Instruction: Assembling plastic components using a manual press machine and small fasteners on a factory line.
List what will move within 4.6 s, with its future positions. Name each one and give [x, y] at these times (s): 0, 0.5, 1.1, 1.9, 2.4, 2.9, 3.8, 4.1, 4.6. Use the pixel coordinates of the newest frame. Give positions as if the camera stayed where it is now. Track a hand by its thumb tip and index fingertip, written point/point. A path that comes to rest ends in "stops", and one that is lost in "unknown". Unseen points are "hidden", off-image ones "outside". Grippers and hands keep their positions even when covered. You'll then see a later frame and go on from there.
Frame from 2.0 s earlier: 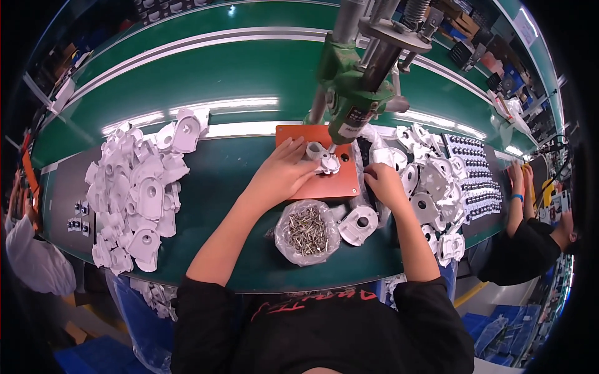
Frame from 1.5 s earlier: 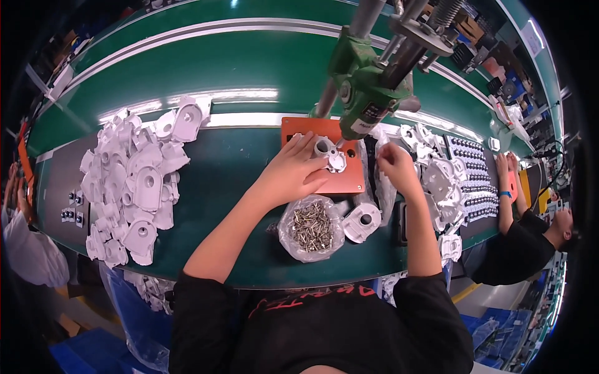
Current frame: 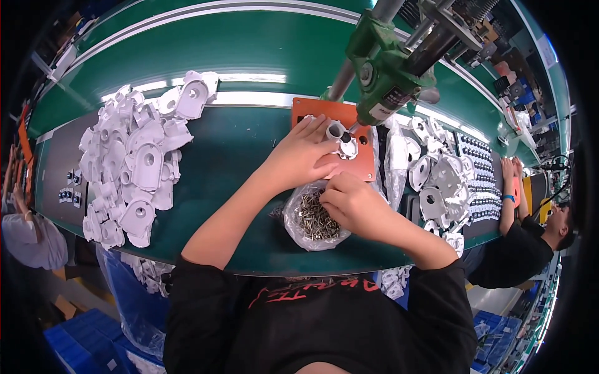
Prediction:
white plastic housing assembly: [339, 137] [339, 138] [337, 138] [337, 136] [337, 136] [342, 138] [350, 137] [318, 93] [332, 43]
metal press lever with red knob: hidden hidden hidden hidden hidden [439, 14] [446, 53] outside hidden
small metal pin: [322, 200] [349, 195] [353, 135] [346, 134] hidden hidden hidden hidden hidden
left hand: [331, 165]/[334, 144] [331, 165]/[334, 144] [331, 164]/[334, 144] [333, 164]/[335, 144] [333, 166]/[333, 145] [332, 165]/[330, 146] [332, 144]/[325, 116] [306, 107]/[301, 88] [196, 81]/[179, 63]
right hand: [328, 206]/[327, 200] [355, 187]/[358, 186] [357, 137]/[355, 129] [347, 138]/[348, 128] [358, 161]/[353, 138] outside [479, 45]/[462, 28] [462, 74]/[447, 66] [450, 161]/[455, 157]

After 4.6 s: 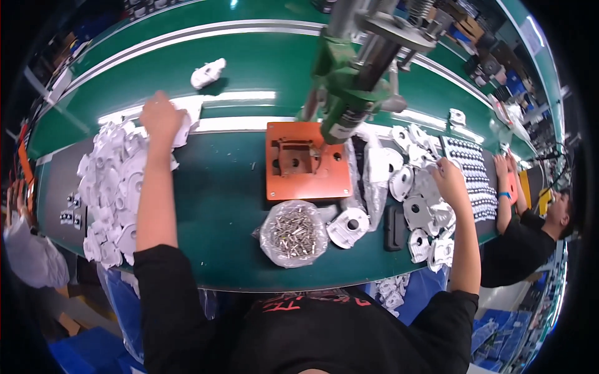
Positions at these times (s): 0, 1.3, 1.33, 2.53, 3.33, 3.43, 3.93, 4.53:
white plastic housing with tube: [180, 126] [325, 145] [323, 145] [310, 164] [310, 160] [312, 160] [302, 158] [302, 158]
white plastic housing with tube: [192, 108] [192, 108] [192, 108] [192, 108] [192, 108] [192, 108] [230, 99] [214, 149]
white plastic base plate: [431, 181] [343, 158] [344, 158] [326, 171] hidden hidden hidden hidden
small black plastic cap: hidden hidden hidden hidden [363, 171] [365, 164] [320, 154] [321, 156]
left hand: [181, 110]/[164, 93] [320, 184]/[315, 151] [318, 185]/[313, 152] [301, 179]/[305, 168] [304, 174]/[302, 164] [299, 173]/[300, 164] [241, 114]/[235, 106] [286, 161]/[283, 152]
right hand: [434, 168]/[439, 163] [329, 189]/[351, 157] [330, 187]/[353, 153] [368, 177]/[367, 168] [363, 172]/[365, 167] [363, 167]/[364, 164] [325, 149]/[327, 146] [305, 224]/[305, 216]

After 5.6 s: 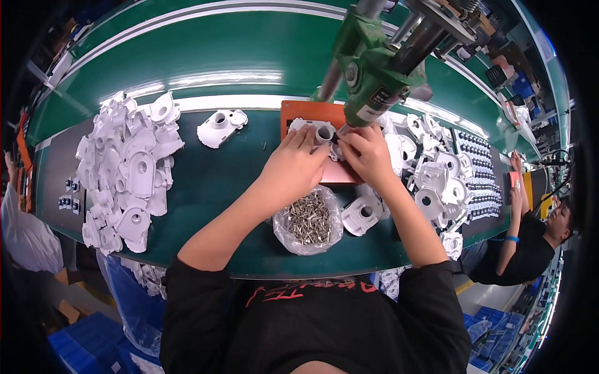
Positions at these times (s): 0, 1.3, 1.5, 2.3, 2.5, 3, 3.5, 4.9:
white plastic housing with tube: [318, 137] [329, 140] [335, 142] [229, 57] stops
white plastic housing with tube: [221, 127] [221, 127] [221, 127] [231, 116] [230, 126] [324, 134] [357, 154] [388, 169]
white plastic base plate: hidden hidden hidden [422, 168] [429, 165] [434, 172] [363, 163] [403, 169]
metal press lever with red knob: hidden [430, 139] [438, 60] hidden hidden hidden hidden hidden
left hand: [320, 165]/[318, 148] [314, 158]/[311, 141] [324, 144]/[329, 117] [247, 119]/[232, 89] [229, 134]/[214, 108] [293, 108]/[300, 88] [340, 143]/[353, 133] [374, 213]/[382, 181]
right hand: [343, 142]/[344, 135] [401, 245]/[414, 227] [464, 42]/[468, 30] [417, 168]/[422, 168] [430, 157]/[439, 161] [450, 165]/[448, 142] [361, 148]/[387, 119] [388, 130]/[371, 127]

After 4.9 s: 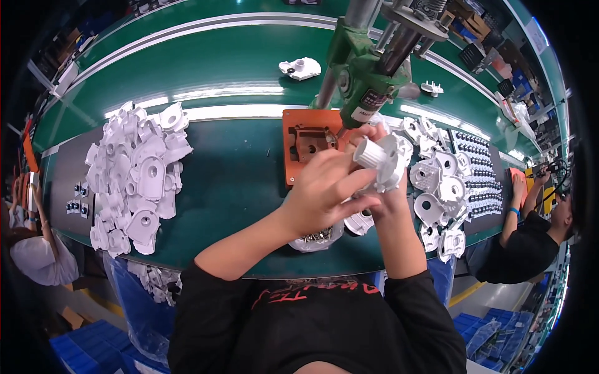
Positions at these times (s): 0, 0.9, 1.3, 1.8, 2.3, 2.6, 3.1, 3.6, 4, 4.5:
white plastic housing with tube: [379, 159] [329, 139] [331, 140] [324, 143] [322, 142] [322, 142] [323, 142] [324, 143] [324, 143] hidden
small black plastic cap: hidden hidden [371, 130] [377, 131] [341, 140] [339, 144] stops
small metal pin: hidden hidden hidden hidden hidden hidden hidden hidden [303, 197] [347, 138]
left hand: [372, 206]/[376, 172] [320, 155]/[323, 148] [321, 155]/[326, 146] [316, 160]/[316, 153] [320, 163]/[315, 156] [320, 164]/[315, 157] [320, 163]/[319, 154] stops
right hand: [382, 130]/[366, 127] [356, 177]/[356, 173] [373, 136]/[376, 135] [374, 134]/[376, 133] [345, 143]/[347, 137] [346, 141]/[348, 136] [344, 141]/[348, 128] [321, 222]/[317, 214] [325, 208]/[313, 199] [350, 133]/[348, 128]

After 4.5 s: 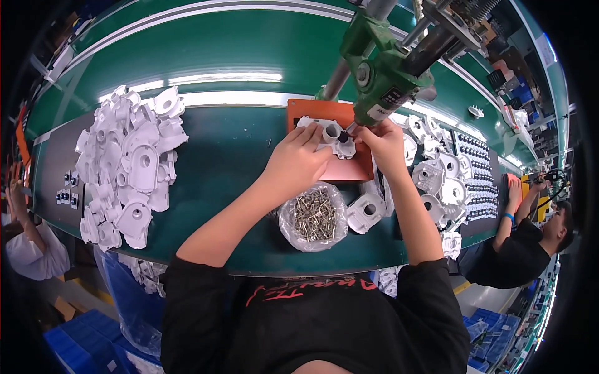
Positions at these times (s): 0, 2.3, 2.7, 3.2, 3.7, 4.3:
white plastic housing with tube: hidden [340, 131] [337, 138] [254, 67] [259, 29] [259, 29]
white plastic base plate: hidden hidden hidden [426, 176] [427, 170] [411, 204]
metal press lever with red knob: hidden [442, 137] [461, 68] outside stops
right hand: [357, 128]/[355, 123] [409, 224]/[424, 218] [510, 63]/[486, 65] [433, 172]/[433, 148] [427, 176]/[429, 152] [423, 201]/[422, 188]

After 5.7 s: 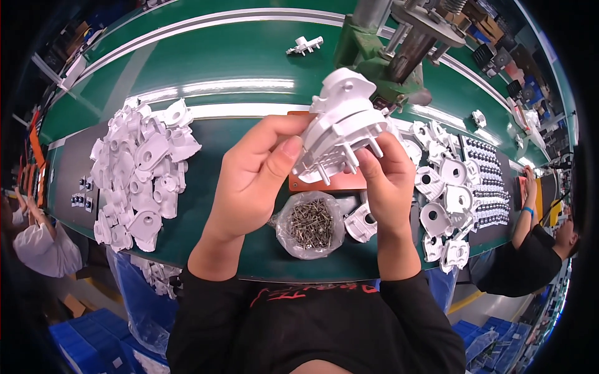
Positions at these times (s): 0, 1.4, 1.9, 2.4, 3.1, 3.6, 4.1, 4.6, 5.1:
white plastic housing with tube: [335, 110] [335, 150] [335, 146] [328, 147] stops
small black plastic cap: hidden hidden hidden [388, 135] [351, 142] [342, 148] stops
small metal pin: hidden hidden hidden hidden hidden hidden hidden [309, 214] [354, 175]
left hand: [292, 142]/[315, 123] [328, 164]/[324, 153] [331, 159]/[330, 149] [321, 157]/[318, 151] [319, 164]/[324, 156] stops
right hand: [355, 154]/[350, 131] [378, 149]/[378, 139] [375, 149]/[376, 144] [386, 143]/[386, 137] [355, 138]/[352, 135] [345, 160]/[343, 150] [316, 223]/[315, 215] [319, 218]/[315, 211] [360, 174]/[354, 172]

